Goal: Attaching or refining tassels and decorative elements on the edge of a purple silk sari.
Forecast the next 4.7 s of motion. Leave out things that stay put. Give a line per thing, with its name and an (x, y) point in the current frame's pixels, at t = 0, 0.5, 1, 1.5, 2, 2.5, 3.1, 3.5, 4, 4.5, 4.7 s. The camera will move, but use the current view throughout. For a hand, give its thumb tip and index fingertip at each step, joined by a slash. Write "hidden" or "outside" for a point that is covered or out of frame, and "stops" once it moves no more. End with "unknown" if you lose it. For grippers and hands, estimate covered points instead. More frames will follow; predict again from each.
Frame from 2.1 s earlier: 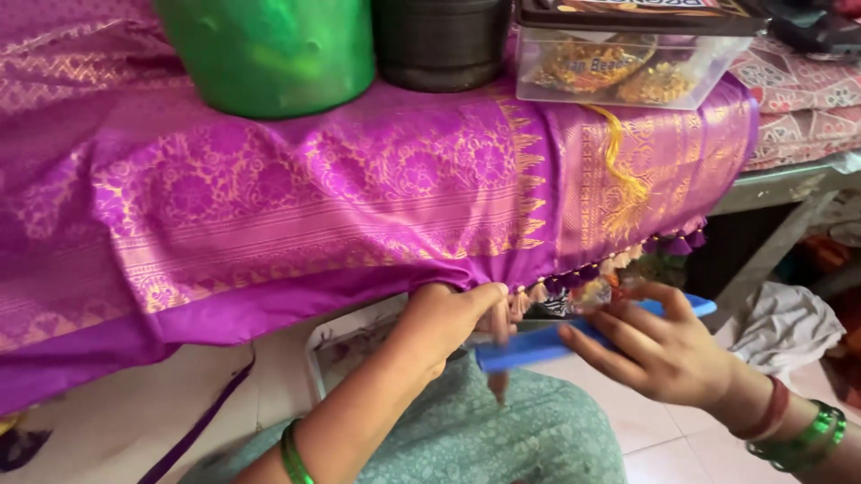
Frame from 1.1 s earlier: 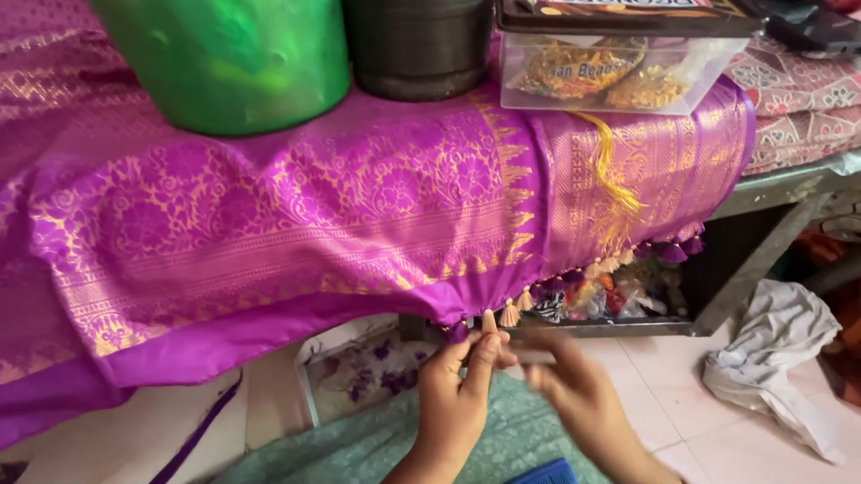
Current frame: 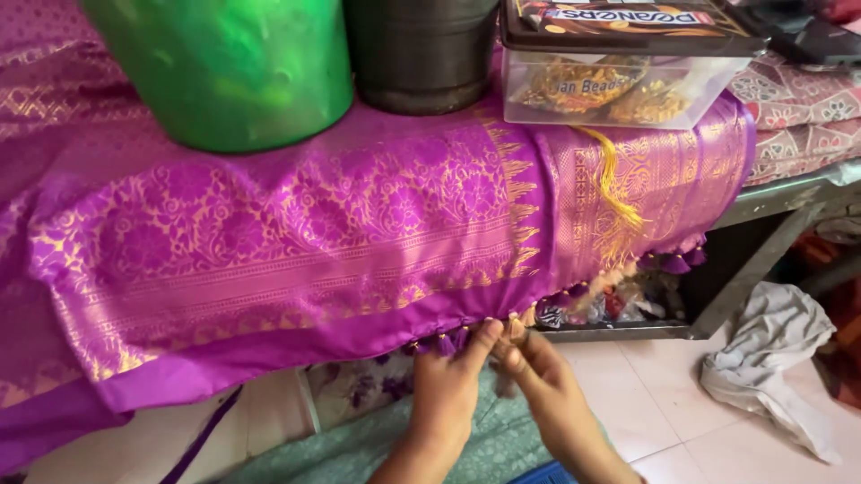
purple silk sari with gold border: (350, 242) (365, 240) (358, 229) (346, 229) (354, 229) (358, 236) (353, 229) (367, 232) (370, 226) (358, 228) (342, 223)
peach thread tassel: (506, 366) (494, 339) (506, 357) (490, 348) (485, 358) (486, 357) hidden hidden hidden hidden hidden
left hand: (494, 323)/(496, 325) (493, 364)/(476, 344) (496, 315)/(513, 323) (496, 318)/(505, 321) (501, 323)/(514, 330) (484, 319)/(496, 324) (497, 327)/(509, 333) (492, 319)/(504, 328) (494, 319)/(502, 326) (489, 328)/(494, 324) (475, 325)/(486, 320)
right hand: (505, 339)/(491, 350) (506, 323)/(493, 337) (523, 353)/(523, 351) (603, 181)/(607, 176) (569, 320)/(557, 315) (663, 365)/(638, 378) (543, 378)/(530, 351) (534, 415)/(529, 355) (522, 374)/(518, 358) (490, 309)/(479, 299) (465, 327)/(445, 310)

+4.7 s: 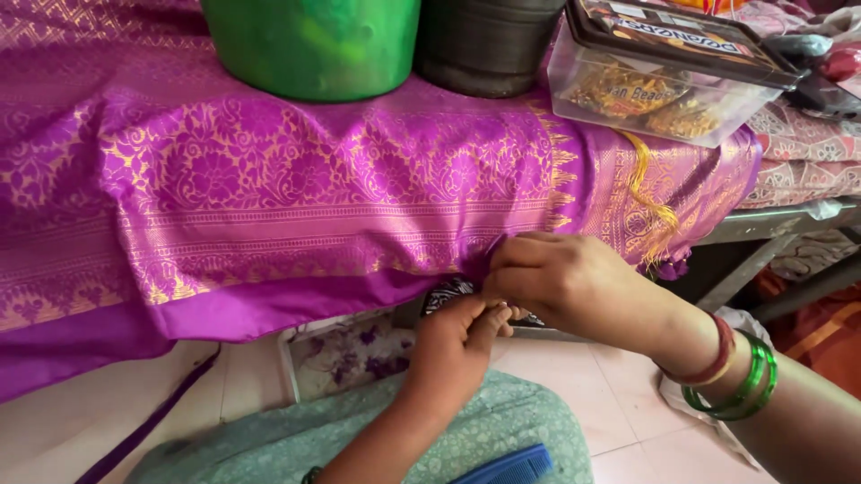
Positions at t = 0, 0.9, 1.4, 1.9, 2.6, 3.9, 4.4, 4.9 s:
purple silk sari with gold border: (383, 202) (392, 201) (396, 202) (400, 205) (413, 208) (411, 208) (383, 207) (396, 204)
peach thread tassel: hidden (485, 374) (492, 354) hidden hidden hidden hidden hidden
left hand: (502, 313)/(511, 311) (507, 321)/(511, 318) (509, 320)/(513, 320) stops
right hand: (509, 310)/(494, 291) (537, 328)/(531, 299) (547, 323)/(543, 304) (547, 325)/(546, 311) (521, 299)/(515, 292) (524, 307)/(515, 295) (531, 314)/(527, 307) (526, 313)/(519, 317)

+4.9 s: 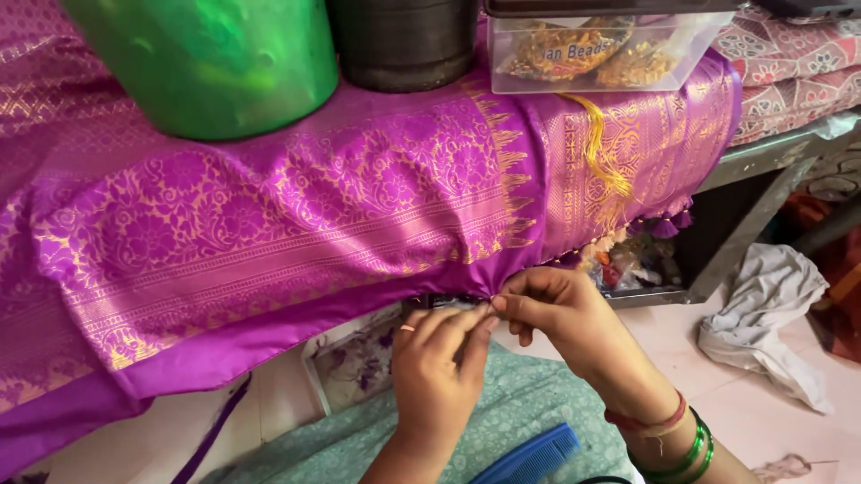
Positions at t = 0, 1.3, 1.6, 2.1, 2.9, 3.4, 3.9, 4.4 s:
left hand: (484, 318)/(479, 306) (498, 314)/(496, 304) (496, 314)/(494, 304) (483, 312)/(479, 316) (504, 334)/(500, 324) (477, 314)/(500, 269) (483, 306)/(477, 308) (504, 304)/(494, 303)
right hand: (503, 302)/(498, 308) (523, 321)/(513, 310) (521, 316)/(509, 303) (498, 317)/(485, 296) (516, 289)/(515, 283) (518, 309)/(511, 297) (530, 314)/(507, 300) (516, 332)/(507, 313)

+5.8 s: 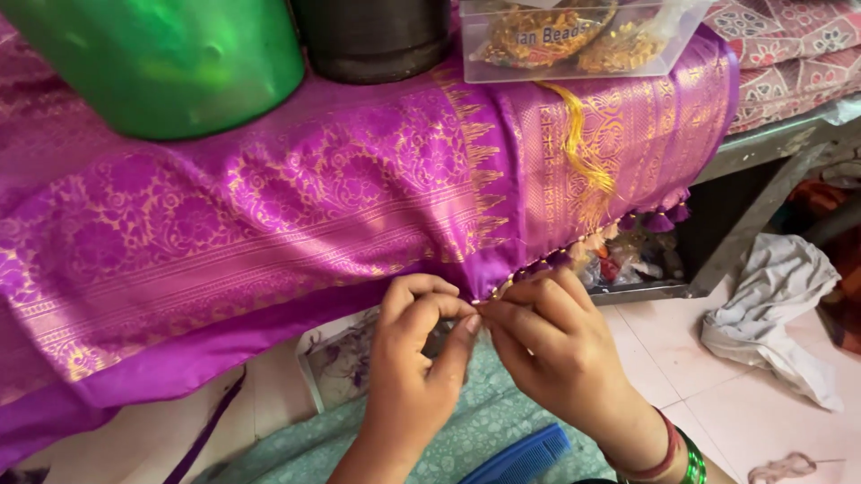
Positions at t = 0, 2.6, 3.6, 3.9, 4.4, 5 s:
black-handled scissors: hidden hidden (616, 405) (679, 349) (687, 336) (587, 320)
purple silk sari with gold border: (309, 218) (293, 226) (300, 210) (307, 203) (294, 225) (294, 225)
peach thread tassel: hidden hidden (452, 348) (452, 348) (447, 322) (461, 316)
left hand: (473, 319)/(468, 315) (443, 324)/(440, 326) (389, 316)/(372, 306) (342, 329)/(344, 346) (453, 297)/(441, 288) (462, 320)/(479, 312)
right hand: (492, 320)/(490, 302) outside/(652, 481) (646, 472)/(663, 444) (713, 412)/(723, 386) (717, 396)/(718, 346) (627, 378)/(611, 296)

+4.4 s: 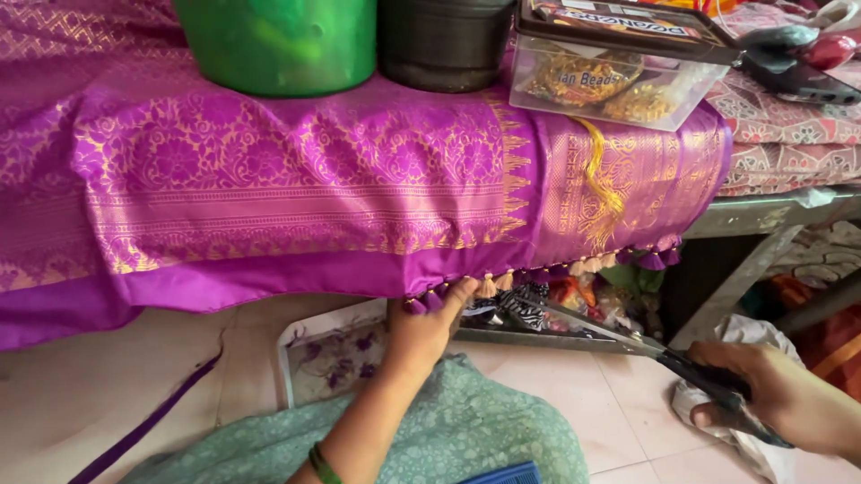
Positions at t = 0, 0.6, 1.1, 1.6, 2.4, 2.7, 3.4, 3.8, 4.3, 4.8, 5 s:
black-handled scissors: (665, 355) (585, 314) (576, 315) (567, 473) outside outside hidden hidden hidden hidden hidden
purple silk sari with gold border: (350, 186) (350, 186) (350, 186) (350, 186) (350, 186) (350, 186) (350, 186) (350, 186) (338, 208) (348, 200) (348, 202)
peach thread tassel: (464, 298) (473, 301) (473, 301) (476, 280) hidden hidden hidden hidden hidden hidden hidden
long peach thread bundle with needle: hidden hidden hidden hidden outside (365, 365) (364, 369) (531, 378) (541, 398) (455, 338) (449, 342)
left hand: (471, 282)/(461, 275) (472, 307)/(487, 304) (472, 307)/(486, 304) (407, 381)/(422, 395) outside (274, 375)/(281, 362) (391, 417)/(407, 376) (299, 378)/(300, 354) (435, 286)/(454, 285) (379, 288)/(396, 299) (386, 303)/(397, 303)
right hand: (683, 416)/(689, 376) (610, 375)/(605, 309) (600, 379)/(597, 320) outside/(615, 477) (394, 432)/(381, 425) (462, 328)/(455, 313) (386, 396)/(382, 388) (685, 333)/(647, 345) (609, 371)/(612, 364) (448, 355)/(444, 353) (430, 324)/(417, 332)

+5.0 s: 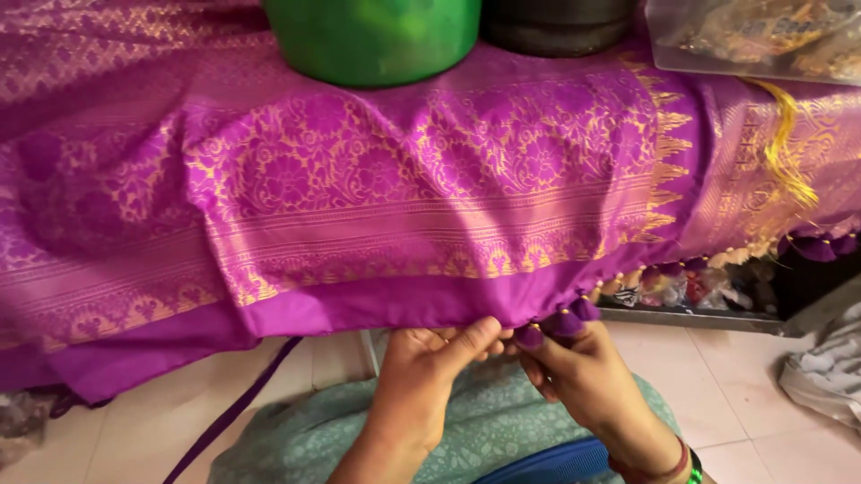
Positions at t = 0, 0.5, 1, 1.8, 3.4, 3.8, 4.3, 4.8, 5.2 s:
blue plastic comb: (552, 463) (552, 463) (552, 463) (552, 463) (552, 463) (552, 463) (552, 463) (544, 483) (612, 327)
purple silk sari with gold border: (430, 199) (440, 202) (440, 209) (426, 212) (401, 211) (441, 206) (428, 211) (425, 215) (430, 200)
long peach thread bundle with needle: (546, 350) (532, 372) (533, 360) (534, 333) (511, 400) (501, 353) (503, 347) (496, 338) (500, 373)
left hand: (486, 323)/(498, 321) (501, 344)/(507, 340) (517, 327)/(534, 325) (508, 325)/(534, 331) (498, 335)/(504, 325) (502, 349)/(512, 358) (490, 327)/(494, 336) (489, 306)/(492, 344) (497, 305)/(498, 320)
right hand: (526, 333)/(510, 341) (539, 345)/(527, 338) (544, 368)/(551, 330) (553, 327)/(571, 327) outside (545, 304)/(501, 308) (512, 365)/(502, 364) outside/(533, 460) (632, 349)/(584, 319)

